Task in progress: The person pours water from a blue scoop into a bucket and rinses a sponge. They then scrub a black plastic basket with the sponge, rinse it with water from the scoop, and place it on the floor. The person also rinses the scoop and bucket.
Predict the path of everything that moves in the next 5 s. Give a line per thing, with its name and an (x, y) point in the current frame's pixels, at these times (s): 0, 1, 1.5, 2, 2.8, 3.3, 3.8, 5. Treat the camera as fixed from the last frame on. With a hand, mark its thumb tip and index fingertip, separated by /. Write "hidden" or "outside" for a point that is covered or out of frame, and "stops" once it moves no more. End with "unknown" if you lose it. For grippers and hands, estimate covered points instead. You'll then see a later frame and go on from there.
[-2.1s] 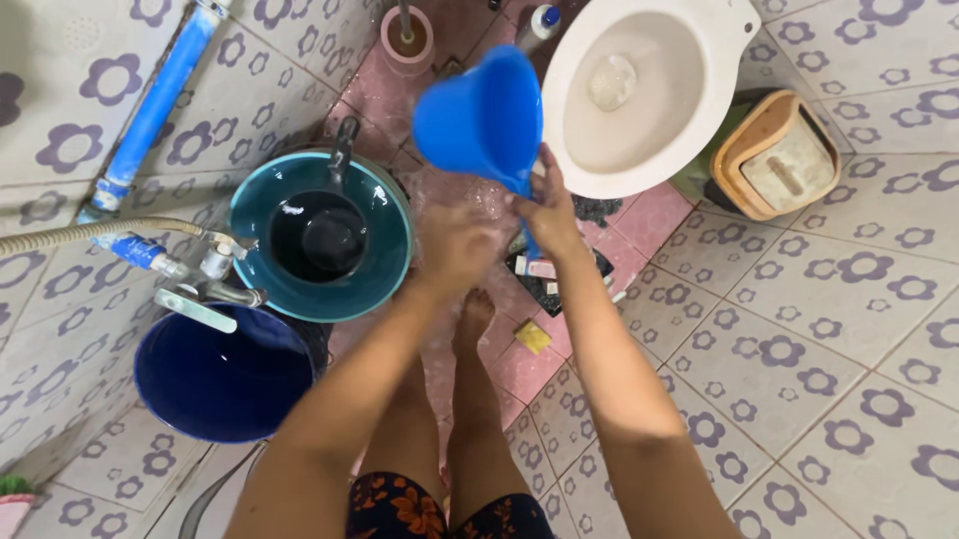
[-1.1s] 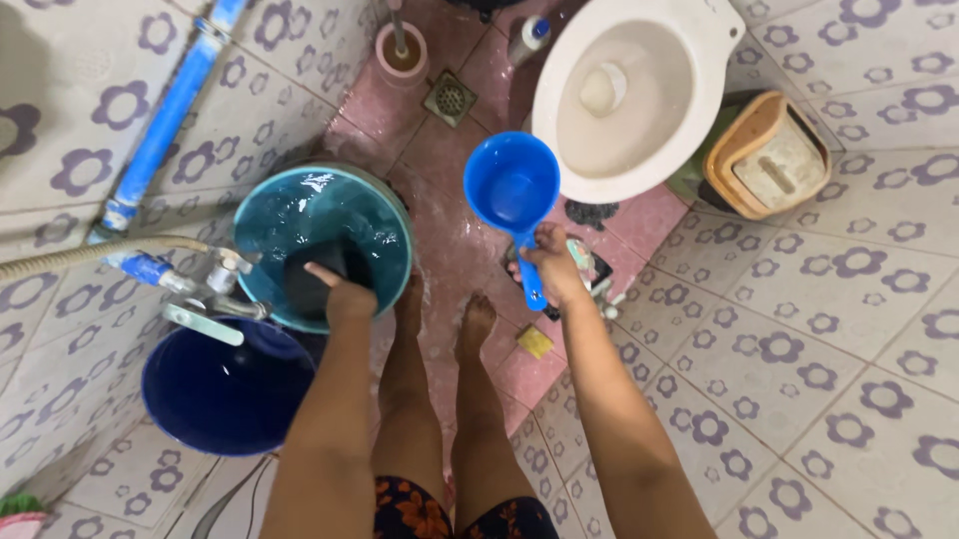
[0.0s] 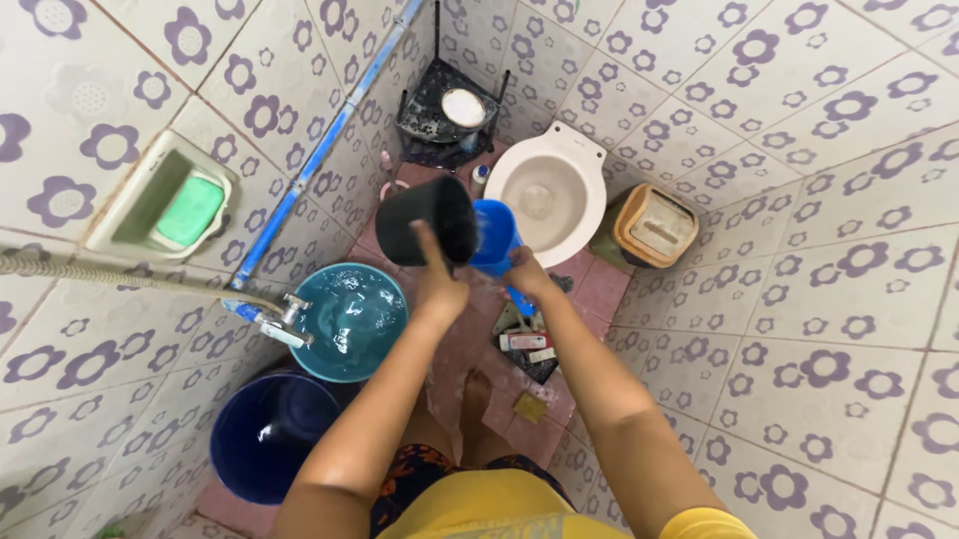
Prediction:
blue plastic scoop: (493, 238) (476, 190) (510, 203) (565, 247) (472, 339) (399, 342) (373, 325) (362, 359)
black plastic scoop: (426, 223) (533, 129) (600, 148) (563, 161) (258, 374) (130, 516) (151, 453) (329, 326)
left hand: (454, 283)/(413, 230) (526, 223)/(519, 195) (561, 208)/(558, 194) (517, 225)/(519, 208) (392, 389)/(382, 374) (323, 471)/(313, 474) (324, 447)/(313, 445) (397, 348)/(389, 336)
right hand: (501, 279)/(508, 257) (529, 226)/(523, 229) (548, 207)/(526, 219) (553, 287)/(569, 256) (455, 376)/(452, 383) (393, 392)/(386, 373) (368, 366)/(364, 348) (418, 357)/(420, 352)

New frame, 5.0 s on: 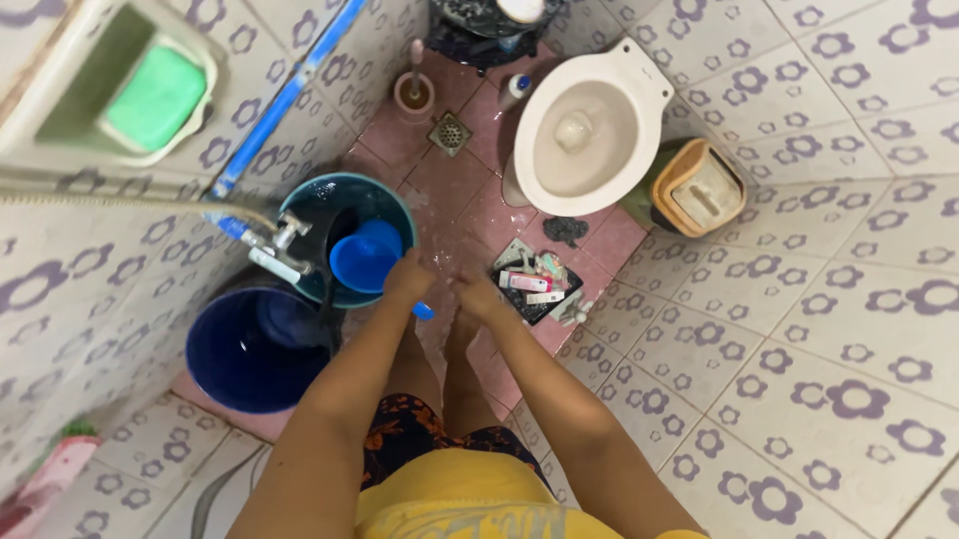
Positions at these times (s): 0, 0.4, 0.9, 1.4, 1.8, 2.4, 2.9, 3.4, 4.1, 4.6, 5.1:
blue plastic scoop: (367, 258) (395, 203) stops
black plastic corner basket with legs: (494, 12) (494, 12) (494, 12) (494, 12) outside outside (588, 182) (553, 281) (526, 220) (537, 202) (556, 220)
white oval soap: (520, 7) (520, 7) (520, 7) (520, 7) (520, 7) outside (600, 186) (559, 292) (534, 234) (551, 218) (528, 253)
left hand: (431, 269)/(421, 253) (495, 192)/(483, 183) (551, 44)/(538, 48) outside outside outside (589, 115)/(593, 100) (573, 235)/(570, 229) (523, 214)/(521, 208) (531, 211)/(529, 206) (565, 227)/(561, 221)
right hand: (451, 282)/(452, 276) (521, 214)/(517, 212) (611, 75)/(611, 72) outside outside outside (640, 228)/(638, 229) (583, 324)/(579, 325) (544, 308)/(548, 304) (541, 301)/(549, 294) (527, 254)/(529, 250)

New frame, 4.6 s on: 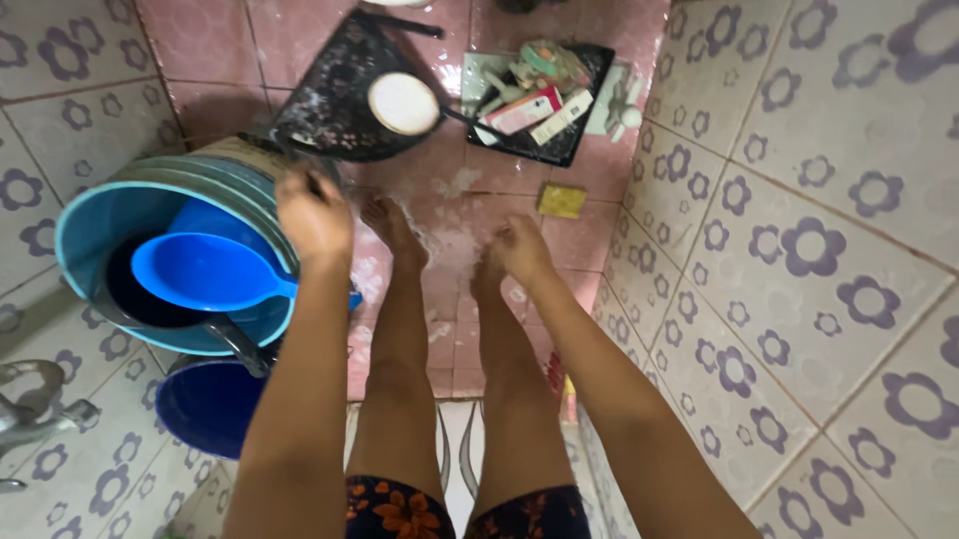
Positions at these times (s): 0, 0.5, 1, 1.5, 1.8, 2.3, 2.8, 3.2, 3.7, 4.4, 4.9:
blue plastic scoop: (208, 264) (208, 264) (208, 264) (208, 264) (208, 264) (208, 264) (208, 264) (208, 264) (241, 246) (240, 286) (203, 311)
black plastic corner basket with legs: (357, 96) (385, 146) (388, 117) (410, 92) (406, 100) stops
white oval soap: (403, 103) (448, 158) (528, 202) (619, 140) (585, 153) stops
yellow sponge: (562, 201) (562, 201) (562, 201) (562, 201) (562, 201) (556, 202) (553, 199) (510, 211) (452, 192) (362, 186) (401, 142)
left hand: (316, 173)/(309, 164) (346, 205)/(334, 195) (375, 171)/(367, 173) (388, 161)/(394, 161) (416, 191)/(416, 192) (434, 229)/(429, 224) (426, 247)/(427, 243) (337, 318)/(326, 320) (277, 312)/(262, 318) (302, 383)/(266, 374) (246, 380)/(218, 384)
right hand: (497, 240)/(507, 214) (424, 185)/(425, 174) (508, 223)/(519, 223) (600, 153)/(606, 149) (574, 184)/(582, 166) (551, 204)/(555, 182) (549, 198)/(547, 176) (503, 203)/(500, 191) (465, 194)/(403, 194) (328, 203)/(317, 175) (353, 163)/(365, 163)

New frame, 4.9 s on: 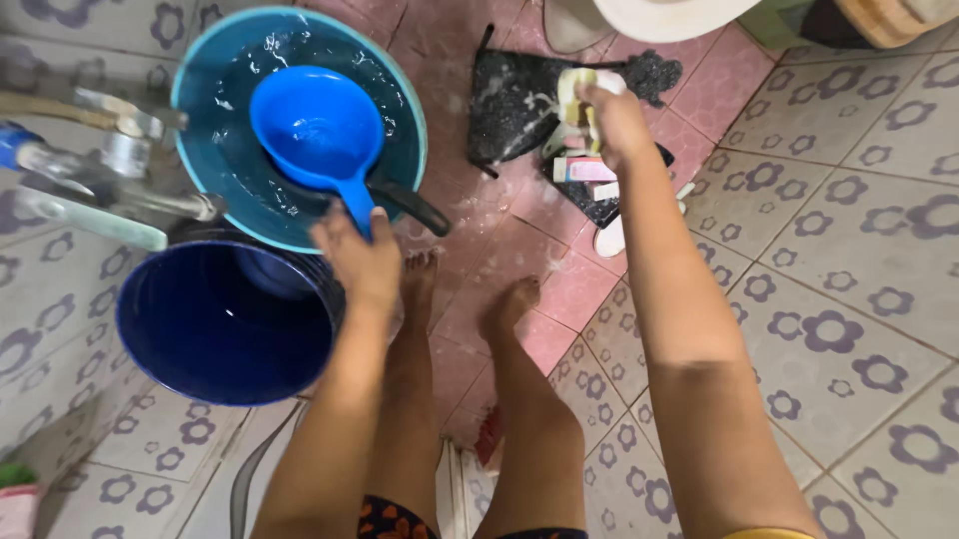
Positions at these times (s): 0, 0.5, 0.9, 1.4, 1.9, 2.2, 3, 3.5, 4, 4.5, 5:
black plastic corner basket with legs: (517, 102) (517, 102) (518, 102) (518, 83) (504, 104) (506, 99) (521, 108) (512, 127) (518, 103) (526, 110) (522, 120)
yellow sponge: (584, 105) (541, 135) (527, 104) (502, 101) (476, 97) (477, 118) (499, 98) (530, 59) (504, 117) (503, 144) (500, 164)
left hand: (380, 213)/(348, 200) (466, 160)/(470, 168) (484, 137)/(479, 132) (484, 123)/(484, 115) (470, 144)/(472, 131) (479, 137)/(475, 121) (489, 144)/(490, 120) (486, 147)/(490, 123) (488, 141)/(486, 113) (488, 139)/(490, 120) (492, 144)/(495, 113)
right hand: (585, 84)/(578, 94) (540, 144)/(549, 131) (523, 120)/(538, 96) (491, 134)/(493, 124) (495, 116)/(497, 118) (494, 130)/(490, 126) (530, 111)/(535, 107) (523, 82)/(526, 73) (509, 137)/(505, 132) (502, 167)/(502, 153) (504, 185)/(506, 169)

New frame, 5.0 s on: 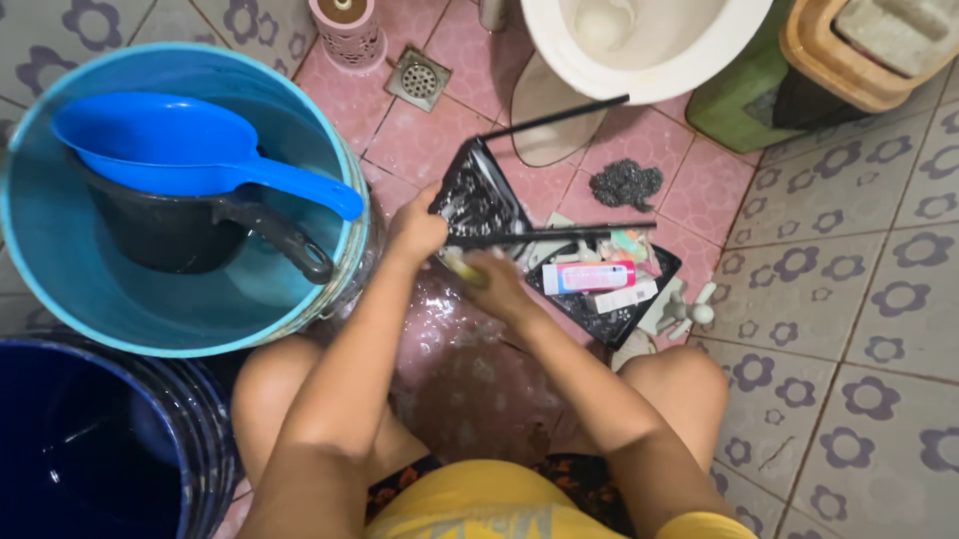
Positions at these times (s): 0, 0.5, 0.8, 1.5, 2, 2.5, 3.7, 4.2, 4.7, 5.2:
black plastic corner basket with legs: (478, 199) (509, 264) (572, 295) (521, 214) (506, 214) (554, 191) (554, 213) (529, 272) (571, 229) (542, 223)
yellow sponge: (462, 266) (536, 315) (666, 348) (540, 193) (714, 164) (887, 114) (658, 266) (623, 338) stops
left hand: (436, 218)/(440, 184) (481, 204)/(490, 223) (518, 284)/(508, 277) (448, 185)/(471, 194) (454, 182)/(474, 194) (423, 146)/(470, 148) (422, 164)/(436, 184) (470, 250)/(464, 254) (443, 206)/(450, 206) (443, 138)/(435, 153)
right hand: (463, 282)/(464, 261) (533, 329)/(524, 299) (628, 342)/(619, 303) (495, 243)/(515, 215) (557, 206)/(554, 185) (692, 159)/(721, 132) (609, 275)/(623, 270) (620, 254)/(602, 259) (719, 206)/(708, 219) (673, 175)/(667, 175)

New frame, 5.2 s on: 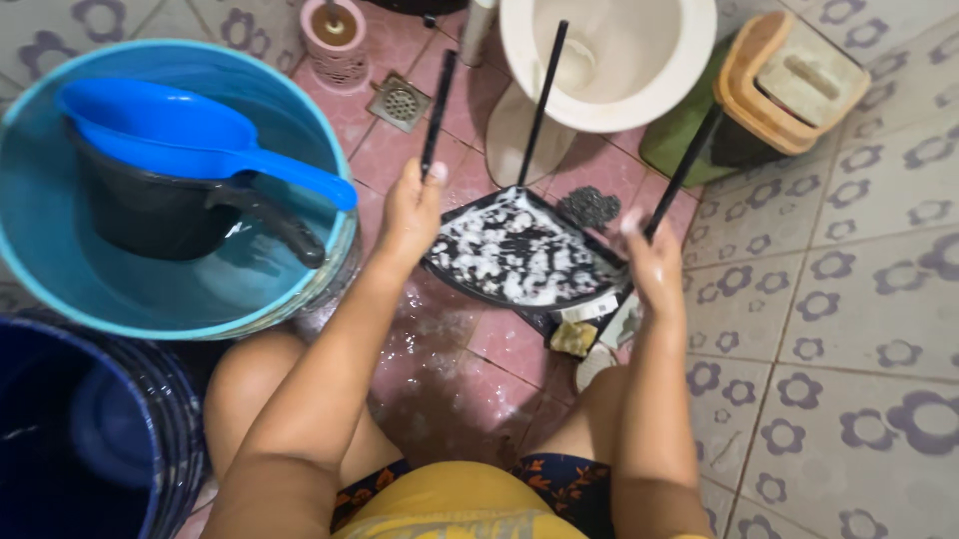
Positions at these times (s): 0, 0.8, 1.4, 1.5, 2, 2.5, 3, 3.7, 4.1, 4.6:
blue plastic scoop: (162, 129) (162, 129) (162, 129) (162, 129) (162, 129) (162, 129) (162, 129) (162, 129) (162, 129) (178, 161)
black plastic corner basket with legs: (520, 252) (461, 271) (457, 291) (469, 292) (458, 292) (440, 257) (460, 262) (448, 284) (439, 276) (441, 308)
yellow sponge: (572, 337) (572, 337) (572, 337) (572, 337) (597, 285) (599, 189) (544, 269) (582, 331) hidden hidden
left hand: (439, 169)/(430, 181) (468, 237)/(478, 226) (475, 246)/(483, 234) (478, 252)/(490, 236) (470, 240)/(484, 233) (495, 264)/(503, 249) (478, 224)/(471, 215) (476, 229)/(473, 222) (480, 243)/(474, 229) (317, 192)/(301, 192)
right hand: (632, 219)/(628, 220) (492, 213)/(495, 206) (629, 277)/(632, 285) (590, 336)/(598, 340) (570, 305)/(571, 308) (591, 181)/(580, 186) (552, 251)/(548, 256) (571, 329)/(609, 323) (535, 310)/(546, 296) (473, 329)/(475, 299)

